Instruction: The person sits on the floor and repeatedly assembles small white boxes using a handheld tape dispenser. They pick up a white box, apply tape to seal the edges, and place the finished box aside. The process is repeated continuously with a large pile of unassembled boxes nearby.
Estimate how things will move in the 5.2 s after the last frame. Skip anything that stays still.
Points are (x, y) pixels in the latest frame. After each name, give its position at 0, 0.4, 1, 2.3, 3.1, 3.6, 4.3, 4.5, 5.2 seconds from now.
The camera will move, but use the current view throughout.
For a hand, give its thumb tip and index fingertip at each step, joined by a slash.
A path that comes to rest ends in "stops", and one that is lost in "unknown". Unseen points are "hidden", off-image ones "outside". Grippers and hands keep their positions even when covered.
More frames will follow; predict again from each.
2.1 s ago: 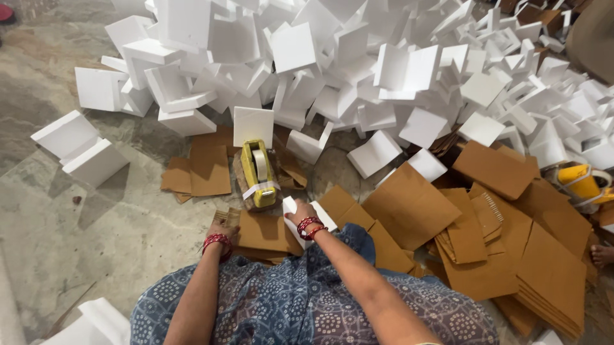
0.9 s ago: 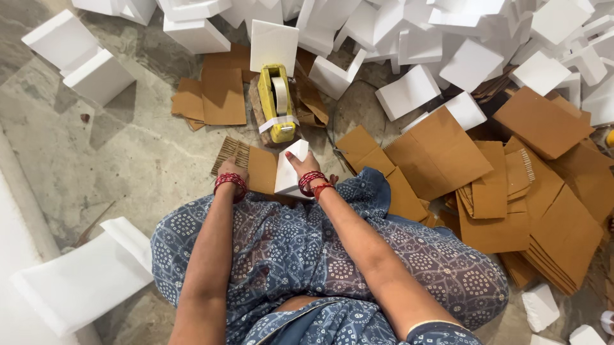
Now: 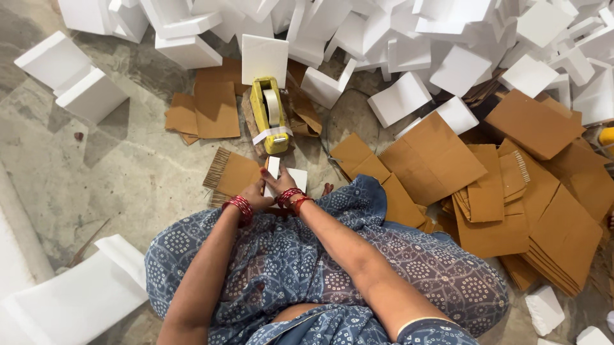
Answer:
white L-shaped foam piece: (284, 179) (277, 179) (285, 194) (280, 191) (279, 188) (272, 189) (269, 187) stops
creased brown cardboard sheet: (359, 159) (359, 159) (359, 159) (359, 159) (359, 159) (359, 159) (359, 159) (359, 159) (348, 152)
left hand: (270, 199)/(264, 180) (271, 191)/(256, 175) (266, 191)/(269, 172) (263, 178)/(273, 159) (263, 171)/(275, 159) (254, 169)/(262, 160) (252, 176)/(262, 161) stops
right hand: (262, 171)/(272, 166) (269, 165)/(266, 165) (279, 190)/(278, 169) (283, 200)/(288, 197) (279, 201)/(294, 194) (331, 201)/(332, 180) (320, 190)/(316, 182) (323, 189)/(319, 185) (337, 172)/(349, 144)

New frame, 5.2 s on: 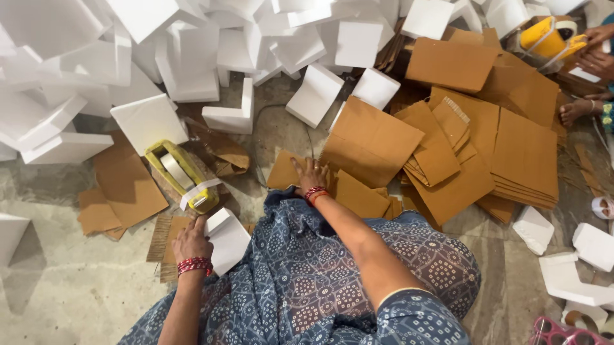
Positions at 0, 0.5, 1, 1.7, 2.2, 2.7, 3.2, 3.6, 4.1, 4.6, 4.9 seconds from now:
white L-shaped foam piece: (226, 240) (227, 240) (231, 242) (223, 229) (235, 222) (235, 223) (230, 225) (227, 227) (226, 224) (229, 226) (233, 223)
creased brown cardboard sheet: (293, 172) (285, 186) (263, 224) (230, 257) (228, 265) (225, 259) (223, 265) (219, 269) (216, 266) (217, 270) (226, 263)
left hand: (203, 239)/(206, 218) (203, 239)/(208, 220) (208, 237)/(215, 221) (227, 230)/(221, 219) (231, 236)/(220, 223) (216, 233)/(216, 228) (213, 232)/(214, 226) (221, 233)/(218, 223) (221, 236)/(218, 219) stops
right hand: (295, 191)/(294, 160) (303, 184)/(300, 179) (284, 193)/(275, 190) (257, 242)/(252, 233) (246, 232)/(251, 221) (244, 230)/(248, 218) (239, 221)/(221, 212) (235, 223)/(222, 215) (213, 189)/(222, 189) (249, 236)/(254, 232) (246, 227)/(251, 219)

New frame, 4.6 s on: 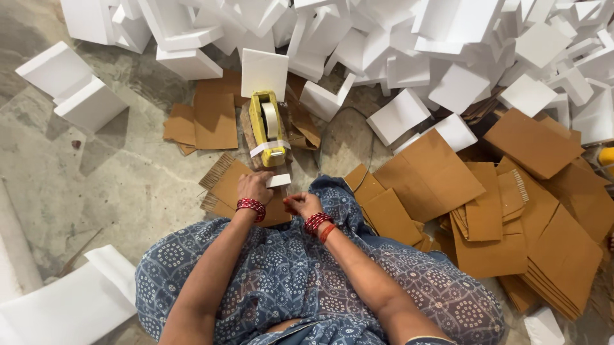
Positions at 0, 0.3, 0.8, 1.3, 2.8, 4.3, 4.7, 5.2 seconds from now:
white L-shaped foam piece: (277, 182) (278, 183) (280, 184) (284, 186) (289, 180) (291, 183) (287, 188) (281, 188)
creased brown cardboard sheet: (274, 208) (276, 208) (278, 206) (282, 211) (286, 207) (278, 210) (288, 212) (288, 211)
left hand: (269, 189)/(273, 175) (270, 190)/(273, 175) (271, 191)/(273, 177) (274, 194)/(274, 184) (267, 188)/(267, 176) (281, 192)/(278, 180) (279, 196)/(278, 187) (277, 196)/(275, 186)
right hand: (286, 200)/(289, 200) (284, 192)/(292, 188) (291, 163)/(289, 163) (274, 171)/(277, 173) (301, 187)/(303, 177) (280, 200)/(278, 197) (280, 164)/(284, 165) (274, 166)/(275, 169)

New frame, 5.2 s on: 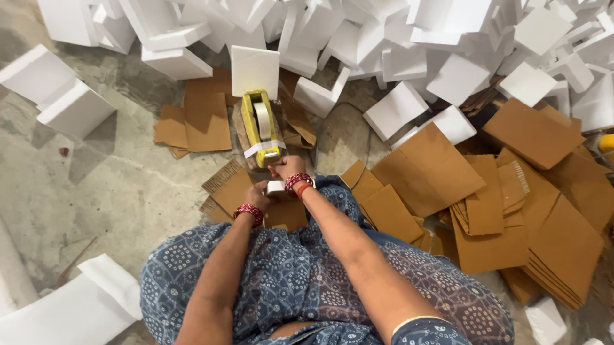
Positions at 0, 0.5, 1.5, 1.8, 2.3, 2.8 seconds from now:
white L-shaped foam piece: (278, 188) (283, 191) (271, 165) (272, 180) stops
creased brown cardboard sheet: (286, 212) (287, 212) (299, 176) (270, 208) stops
left hand: (275, 197)/(272, 186) (275, 200)/(273, 182) (275, 184)/(266, 167) (254, 189)/(261, 172) (256, 192)/(266, 174) (255, 192)/(269, 172)
right hand: (270, 166)/(271, 169) (288, 186)/(291, 180) (311, 178)/(316, 176) (300, 204)/(309, 208) (276, 189)/(278, 163) (280, 188)/(281, 172)

